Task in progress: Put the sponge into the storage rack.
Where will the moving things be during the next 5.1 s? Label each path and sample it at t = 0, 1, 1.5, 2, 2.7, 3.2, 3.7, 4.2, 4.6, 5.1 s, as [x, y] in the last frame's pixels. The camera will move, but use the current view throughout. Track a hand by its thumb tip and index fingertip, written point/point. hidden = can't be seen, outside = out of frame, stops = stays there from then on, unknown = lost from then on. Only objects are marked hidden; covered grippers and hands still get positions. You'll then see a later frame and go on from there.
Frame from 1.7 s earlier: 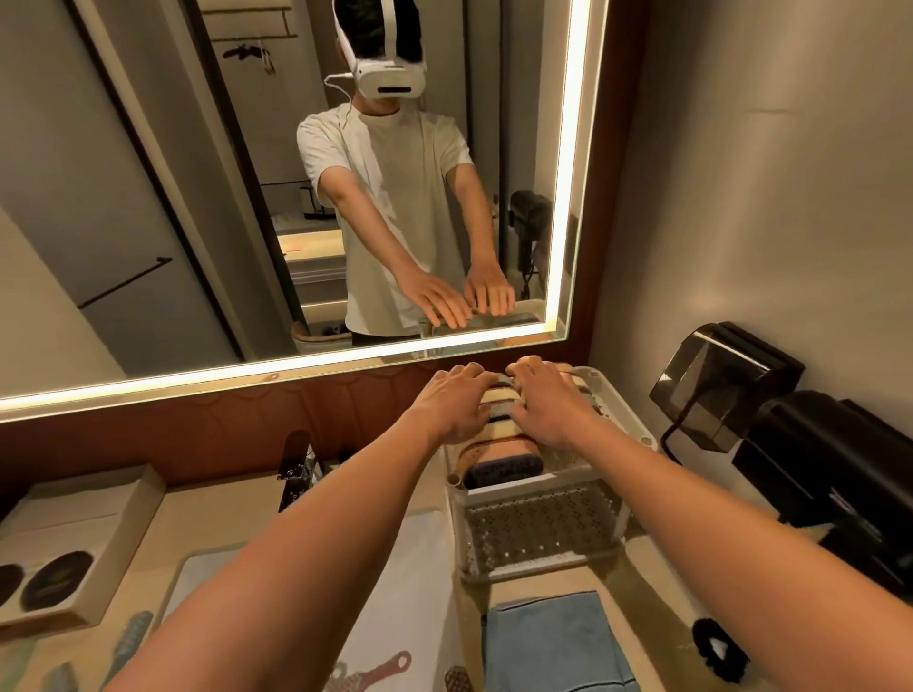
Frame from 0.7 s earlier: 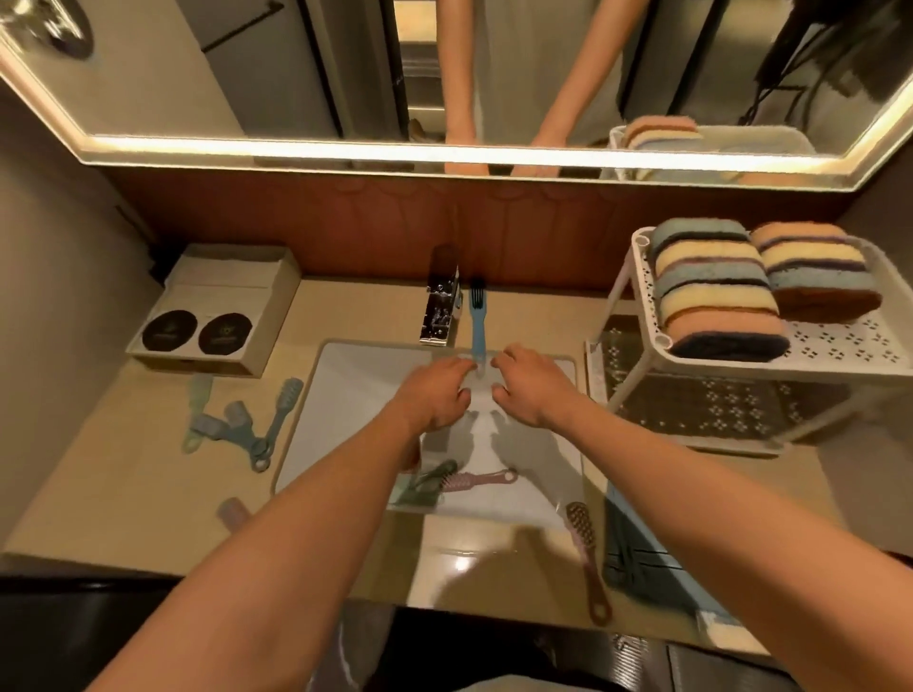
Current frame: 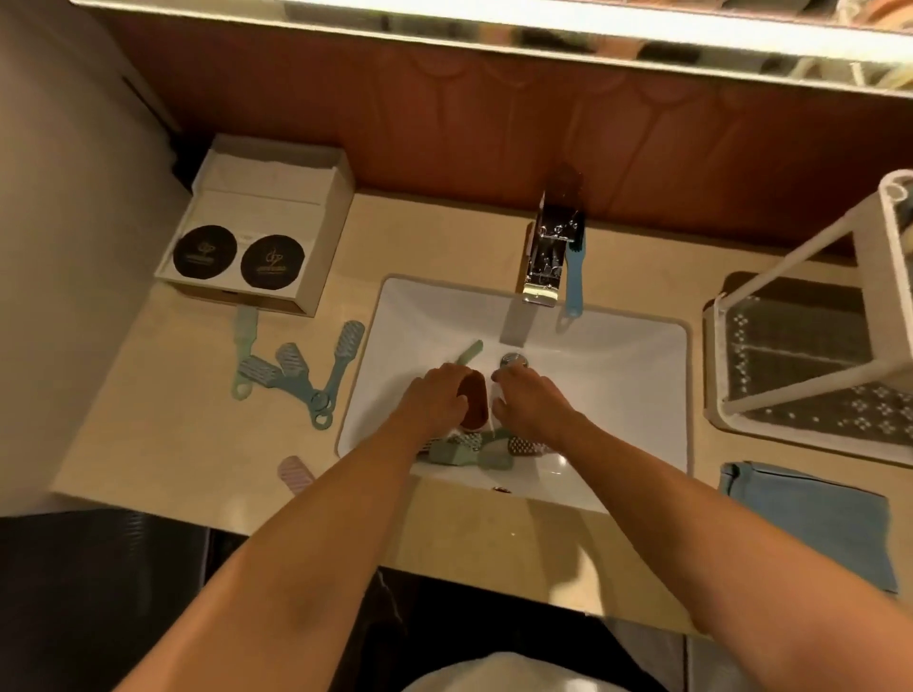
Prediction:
orange sponge with brown scouring side: [472, 399] [478, 395] [507, 373] [575, 360] [714, 264] outside outside outside outside outside
left hand: [459, 396]/[467, 370] [470, 381]/[466, 359] [499, 331]/[490, 369] [555, 330]/[564, 343] [717, 206]/[688, 252] outside outside outside outside outside
right hand: [495, 400]/[497, 384] [471, 402]/[481, 408] [515, 386]/[514, 370] [607, 358]/[592, 372] [765, 292]/[755, 270] outside outside outside outside outside

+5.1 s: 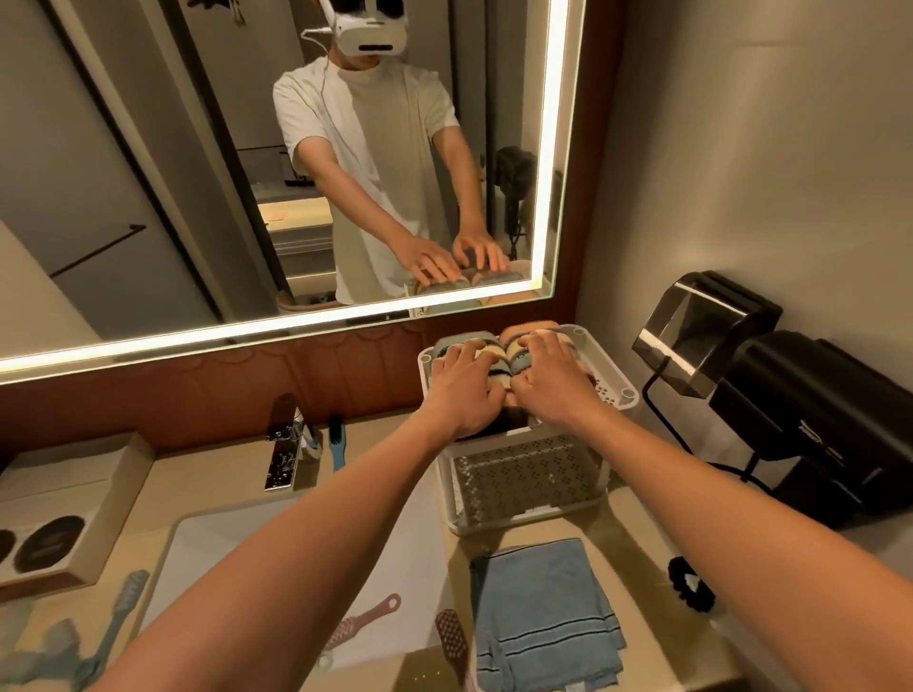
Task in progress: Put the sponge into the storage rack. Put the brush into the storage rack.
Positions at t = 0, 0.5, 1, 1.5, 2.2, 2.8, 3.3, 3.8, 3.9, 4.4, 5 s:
gray-blue brush: [117, 616] [117, 616] [117, 616] [117, 616] [117, 616] [105, 638] [135, 637] [213, 553] [243, 548] [414, 575] [482, 595]
gray-blue brush: [31, 665] [31, 665] [31, 665] [31, 665] [31, 665] [54, 669] [48, 657] [146, 589] [180, 579] [315, 560] [376, 555]
left hand: [497, 380]/[497, 356] [380, 387]/[377, 357] [243, 462]/[241, 426] [132, 537]/[135, 499] [10, 673]/[26, 642] [1, 691]/[35, 648] [1, 686]/[30, 636] [99, 621]/[132, 590] [127, 609]/[163, 579] [289, 565]/[296, 562] [363, 556]/[361, 558]
right hand: [518, 376]/[522, 340] [405, 389]/[402, 354] [272, 448]/[266, 413] [155, 529]/[152, 493] [68, 631]/[72, 611] [88, 612]/[111, 590] [124, 599]/[135, 575] [217, 566]/[203, 547] [250, 560]/[233, 541] [356, 567]/[348, 548] [419, 578]/[407, 562]

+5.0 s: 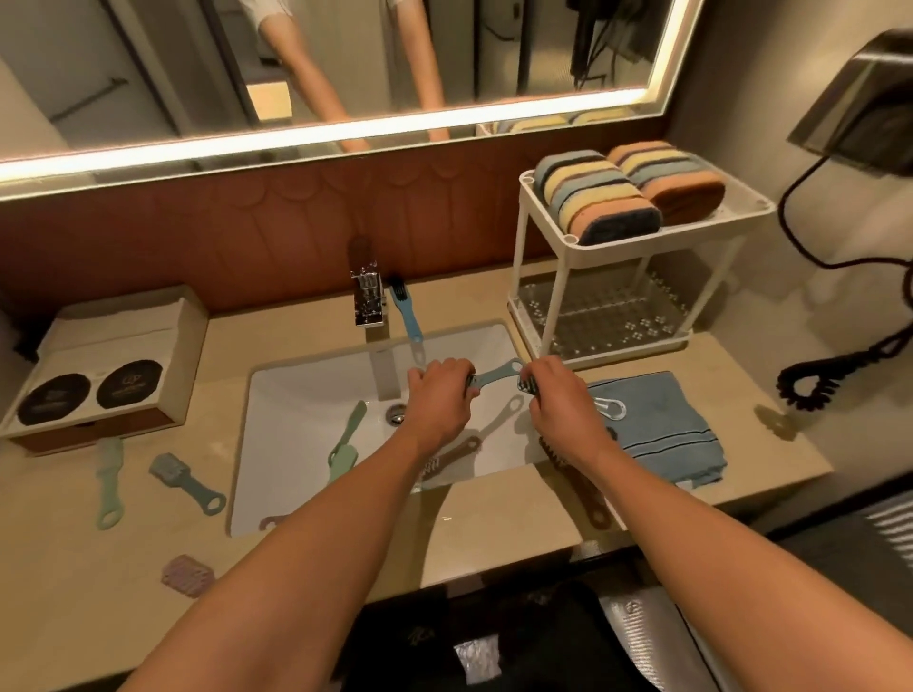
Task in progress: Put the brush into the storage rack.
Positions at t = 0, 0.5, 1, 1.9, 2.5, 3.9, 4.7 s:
gray-blue brush: [599, 407] [627, 363] [607, 327] [594, 314] [583, 305] stops
gray-blue brush: [491, 375] [528, 326] [544, 315] [567, 298] stops
left hand: [475, 378]/[472, 381] [511, 335]/[507, 340] [539, 318]/[537, 317] [552, 312]/[549, 313] [561, 318]/[551, 318] [520, 325]/[509, 311] [546, 309]/[537, 296]
right hand: [535, 395]/[523, 381] [575, 361]/[562, 344] [560, 337]/[555, 324] [553, 334]/[561, 311] [550, 339]/[551, 311] [542, 348]/[544, 310] [546, 339]/[549, 310]

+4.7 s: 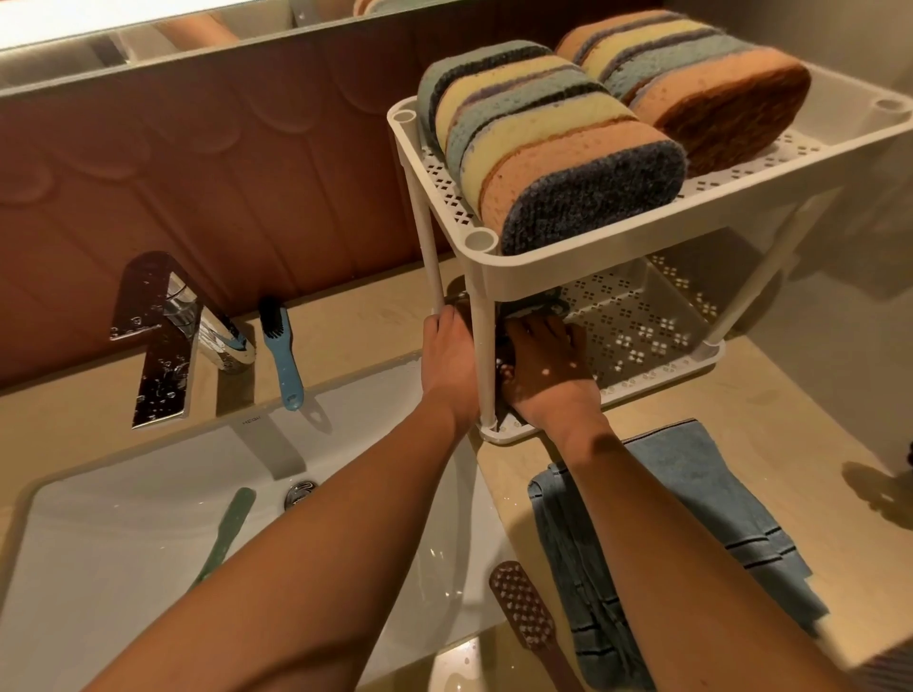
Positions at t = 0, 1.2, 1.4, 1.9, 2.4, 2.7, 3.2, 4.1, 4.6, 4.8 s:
gray-blue brush: [546, 310] [545, 312] [545, 312] [532, 317] [520, 321] stops
pink brush: [536, 631] [536, 631] [536, 631] [536, 631] [536, 631] [536, 631] [503, 569] [259, 685] outside outside
left hand: [492, 334]/[476, 311] [499, 338]/[483, 324] [498, 341]/[480, 320] [494, 373]/[478, 348] [477, 415]/[468, 362] [467, 504]/[455, 432] [402, 639]/[396, 555] outside outside outside
right hand: [499, 375]/[499, 328] [496, 375]/[494, 332] [494, 377]/[493, 335] [494, 388]/[499, 339] [515, 403]/[519, 403] [527, 490]/[524, 453] [485, 620]/[486, 585] outside outside outside

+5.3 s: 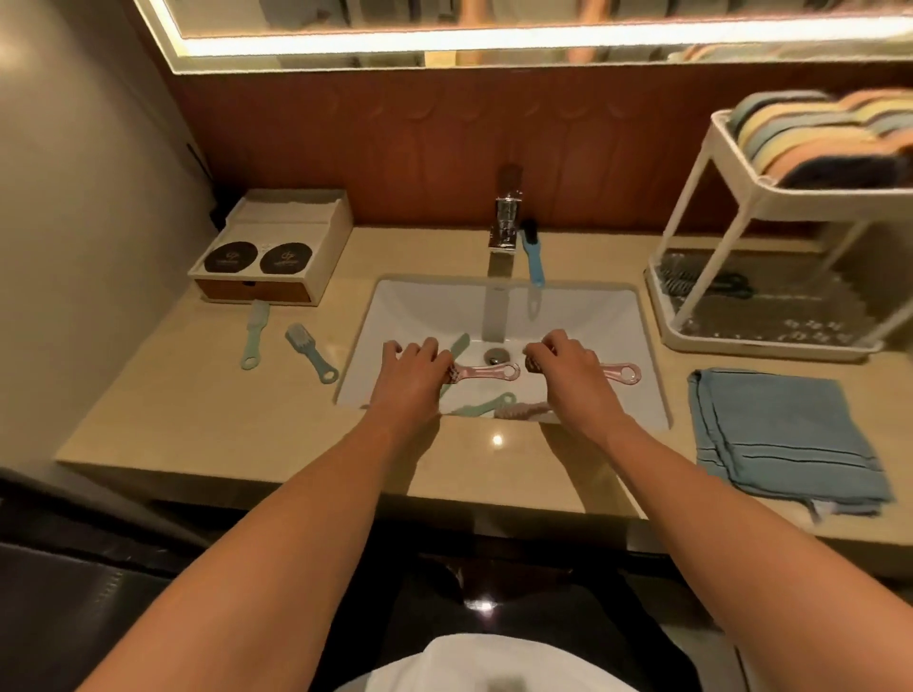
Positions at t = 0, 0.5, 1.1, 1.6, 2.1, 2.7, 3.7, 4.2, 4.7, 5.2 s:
gray-blue brush: [311, 352] [311, 352] [311, 352] [311, 352] [311, 352] [311, 352] [311, 352] [311, 352] [303, 344] [294, 335]
light green brush: [254, 334] [254, 334] [254, 334] [254, 334] [254, 334] [254, 334] [254, 334] [254, 334] [254, 334] [253, 312]
pink brush: [611, 372] [763, 363] [794, 332] [758, 329] [753, 323] [750, 321] [722, 314] stops
pink brush: [479, 372] [590, 317] [665, 299] [698, 299] [698, 303] [699, 304] [716, 301] stops
left hand: [438, 390]/[449, 358] [548, 321]/[556, 313] [667, 289]/[665, 289] [699, 296]/[698, 289] [685, 302]/[686, 306] [693, 308]/[673, 309] [596, 320]/[605, 303] [436, 330]/[442, 310] [327, 332]/[332, 316] [258, 350]/[272, 304]
right hand: [552, 389]/[528, 353] [678, 357]/[670, 323] [737, 329]/[718, 316] [706, 334]/[702, 287] [706, 324]/[709, 324] [703, 324]/[702, 320] [617, 333]/[606, 317] [468, 343]/[457, 329] [361, 346]/[351, 334] [291, 348]/[282, 323]

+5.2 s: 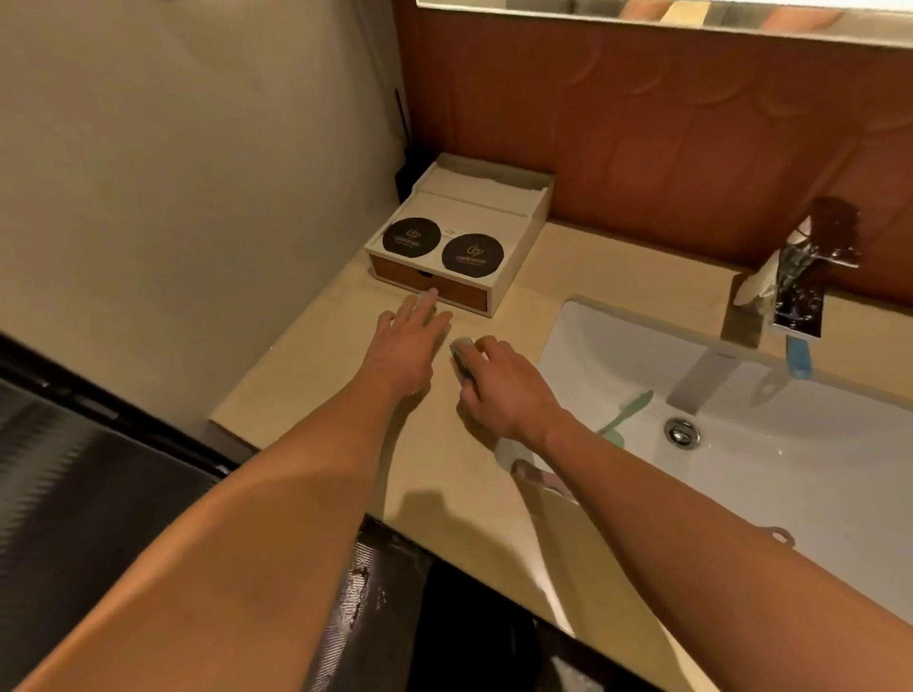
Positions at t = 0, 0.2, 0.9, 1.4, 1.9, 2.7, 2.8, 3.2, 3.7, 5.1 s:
gray-blue brush: [465, 357] [458, 349] [494, 397] [655, 425] [894, 513] outside outside hidden hidden hidden
light green brush: [423, 312] [426, 302] [463, 385] [621, 413] [783, 478] outside outside outside hidden outside
left hand: [420, 360]/[448, 310] [418, 361]/[447, 320] [448, 379]/[450, 367] [621, 406]/[609, 392] [871, 501]/[847, 485] outside outside outside outside outside
right hand: [464, 379]/[458, 342] [455, 370]/[458, 358] [491, 408]/[485, 387] [675, 446]/[639, 413] outside/[903, 497] outside outside outside outside outside

